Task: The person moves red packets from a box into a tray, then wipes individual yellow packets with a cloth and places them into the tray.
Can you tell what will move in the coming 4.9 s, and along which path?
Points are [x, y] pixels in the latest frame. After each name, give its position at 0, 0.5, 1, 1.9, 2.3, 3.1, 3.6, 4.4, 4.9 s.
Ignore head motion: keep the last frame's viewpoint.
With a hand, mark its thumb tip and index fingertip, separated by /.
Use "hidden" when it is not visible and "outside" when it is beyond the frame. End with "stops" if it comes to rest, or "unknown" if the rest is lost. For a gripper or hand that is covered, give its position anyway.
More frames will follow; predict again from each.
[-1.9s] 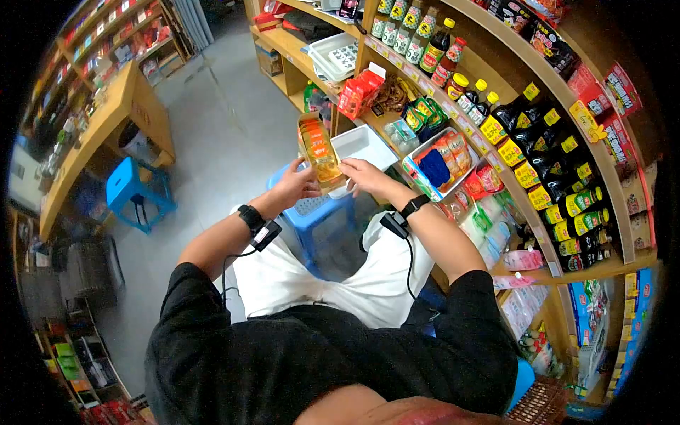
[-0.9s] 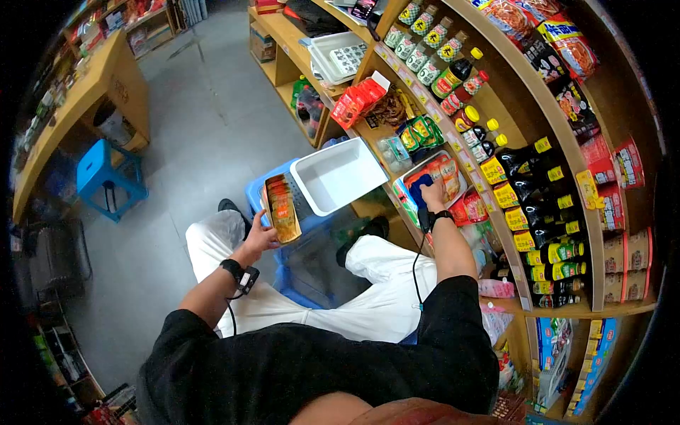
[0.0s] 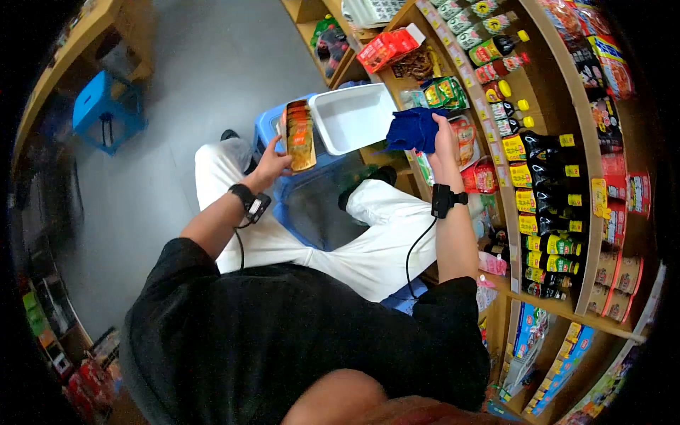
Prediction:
open yellow cardboard snack box: [300, 135] [293, 136] [293, 137] [318, 128] stops
dark blue cloth: [412, 130] [360, 120] [342, 109] [344, 146] [330, 142] [367, 116] [376, 113] [366, 121] [353, 156]
left hand: [291, 156]/[282, 134] [289, 158]/[280, 138] [287, 159]/[279, 141] [318, 119]/[335, 124] [313, 126]/[315, 121] [282, 151]/[272, 150] [289, 159]/[283, 160] [286, 148]/[277, 143] [293, 148]/[291, 128]
right hand: [433, 112]/[426, 110] [366, 106]/[367, 105] [359, 91]/[350, 95] [335, 127]/[326, 125] [327, 128]/[339, 118] [361, 96]/[353, 97] [382, 86]/[368, 91] [349, 109]/[359, 106] [338, 148]/[344, 135]

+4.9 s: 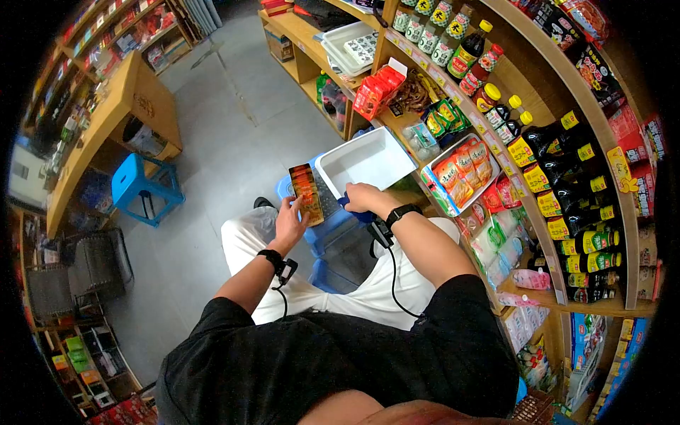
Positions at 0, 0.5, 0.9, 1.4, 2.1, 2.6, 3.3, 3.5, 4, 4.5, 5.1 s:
dark blue cloth: [356, 209] [357, 216] [358, 218] [352, 211] [348, 205] [333, 191] [335, 184] [329, 167] [316, 181] [308, 197] [318, 184]
yellow snack packet: hidden hidden hidden hidden [309, 209] [311, 205] [311, 193] [310, 193] [320, 205] [319, 214] [323, 212]
left hand: [306, 211]/[301, 193] [306, 210]/[298, 187] [303, 205]/[297, 187] [302, 203]/[297, 194] [304, 208]/[299, 205] [293, 184]/[291, 183] [310, 198]/[307, 182] [308, 196]/[304, 181] [318, 201]/[319, 185] [316, 204]/[319, 194] [320, 212]/[323, 199]
right hand: [348, 203]/[352, 189] [350, 210]/[354, 205] [349, 213]/[351, 203] [347, 208]/[348, 197] [342, 201]/[345, 191] [316, 187]/[324, 176] [330, 174]/[342, 162] [330, 171]/[334, 155] [324, 186]/[319, 172] [321, 197]/[312, 189] [328, 182]/[325, 173]

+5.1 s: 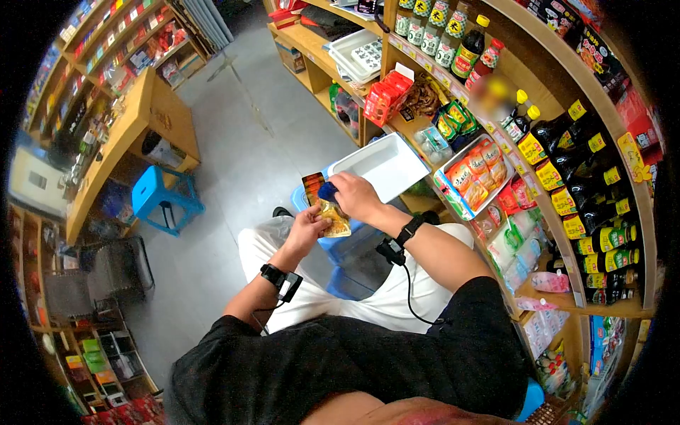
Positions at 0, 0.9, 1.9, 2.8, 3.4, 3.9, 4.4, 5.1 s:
dark blue cloth: [327, 192] [322, 213] [328, 195] [334, 195] [333, 186] [324, 198] [332, 190] [325, 200]
yellow snack packet: [334, 219] [320, 200] [322, 212] [303, 214] [322, 212] [330, 215] [325, 210] [332, 219]
left hand: [330, 219]/[333, 206] [302, 196]/[319, 193] [309, 200]/[316, 200] [293, 197]/[300, 190] [311, 193]/[332, 192] [308, 191]/[326, 187] [308, 191]/[324, 186] [309, 193]/[332, 188]
right hand: [337, 190]/[334, 180] [332, 213]/[323, 205] [334, 195]/[330, 183] [340, 194]/[341, 188] [339, 187]/[337, 175] [332, 201]/[325, 191] [339, 190]/[333, 180] [334, 201]/[328, 192]

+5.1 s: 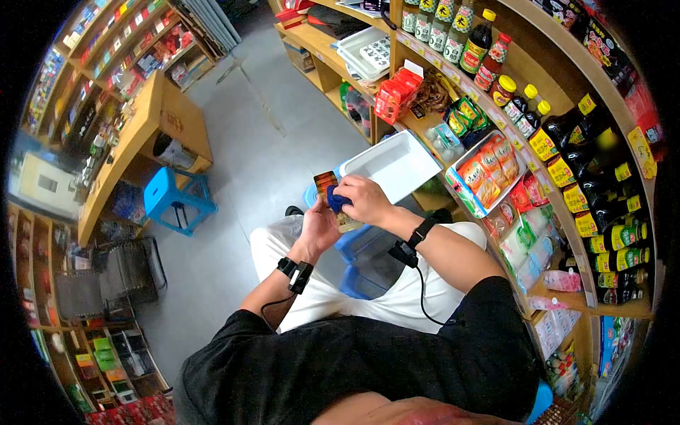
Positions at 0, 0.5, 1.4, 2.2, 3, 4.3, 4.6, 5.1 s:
dark blue cloth: [337, 199] [334, 215] [342, 211] [369, 188] [417, 145] [424, 144] [418, 147] [416, 149]
yellow snack packet: [344, 218] [327, 190] [340, 211] hidden [386, 185] stops
left hand: [321, 192]/[343, 186] [313, 185]/[332, 178] [333, 190]/[339, 184] [362, 172]/[364, 168] [382, 186]/[377, 183] [323, 204]/[318, 206] [324, 204]/[318, 202] [323, 203]/[317, 198]
right hand: [346, 200]/[339, 191] [341, 218]/[338, 211] [348, 209]/[345, 201] [381, 175]/[379, 167] [421, 131]/[423, 131] [429, 125]/[426, 127] [423, 127]/[420, 129] [418, 129]/[416, 130]

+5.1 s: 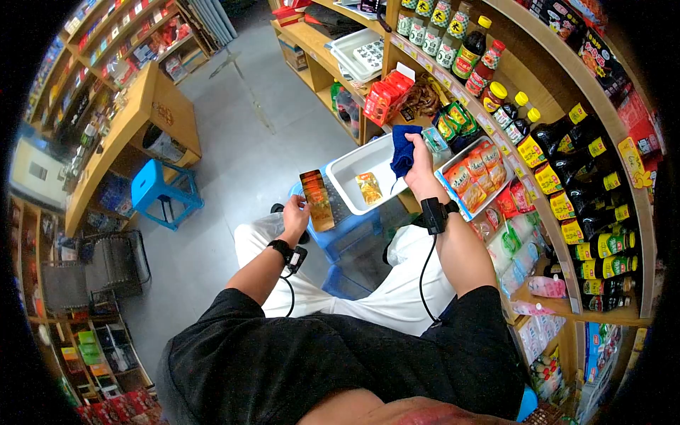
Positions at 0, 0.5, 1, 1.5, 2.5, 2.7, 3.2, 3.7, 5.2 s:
dark blue cloth: [403, 151] [404, 150] [403, 150] [377, 159] [332, 196] [334, 192] [333, 194] [340, 184] [327, 196]
yellow snack packet: hidden hidden hidden [320, 195] [349, 216] [350, 214] [347, 214] [338, 202] [316, 181]
left hand: [308, 201]/[302, 197] [309, 200]/[304, 197] [309, 201]/[306, 200] [311, 190]/[313, 184] [341, 202]/[342, 195] [338, 203]/[342, 196] [335, 200]/[340, 192] [328, 195]/[331, 189] [313, 182]/[316, 176]
right hand: [406, 131]/[404, 132] [407, 130]/[404, 132] [406, 131]/[403, 132] [376, 142]/[375, 140] [339, 200]/[331, 186] [341, 196]/[334, 181] [340, 197]/[331, 183] [344, 187]/[342, 171] [336, 203]/[329, 185]

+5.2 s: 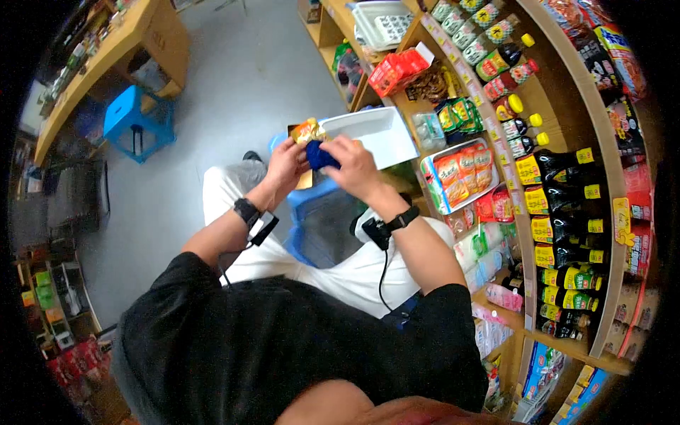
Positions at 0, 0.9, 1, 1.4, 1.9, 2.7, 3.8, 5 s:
dark blue cloth: [320, 155] [347, 156] [347, 156] [330, 155] [335, 148] [334, 147] [322, 166] [339, 145]
yellow snack packet: [309, 136] [316, 142] [318, 143] [319, 146] [319, 151] [332, 176] [316, 140] [311, 146]
left hand: [305, 137]/[310, 131] [301, 134]/[311, 129] [305, 136]/[312, 132] [312, 137]/[319, 134] [309, 144]/[319, 138] [324, 160]/[334, 158] [308, 141]/[317, 135] [303, 142]/[310, 134]
right hand: [327, 164]/[325, 144] [335, 142]/[336, 139] [334, 147]/[338, 138] [333, 160]/[336, 143] [337, 154]/[339, 136] [337, 153]/[339, 136] [326, 173]/[322, 156] [337, 149]/[343, 132]

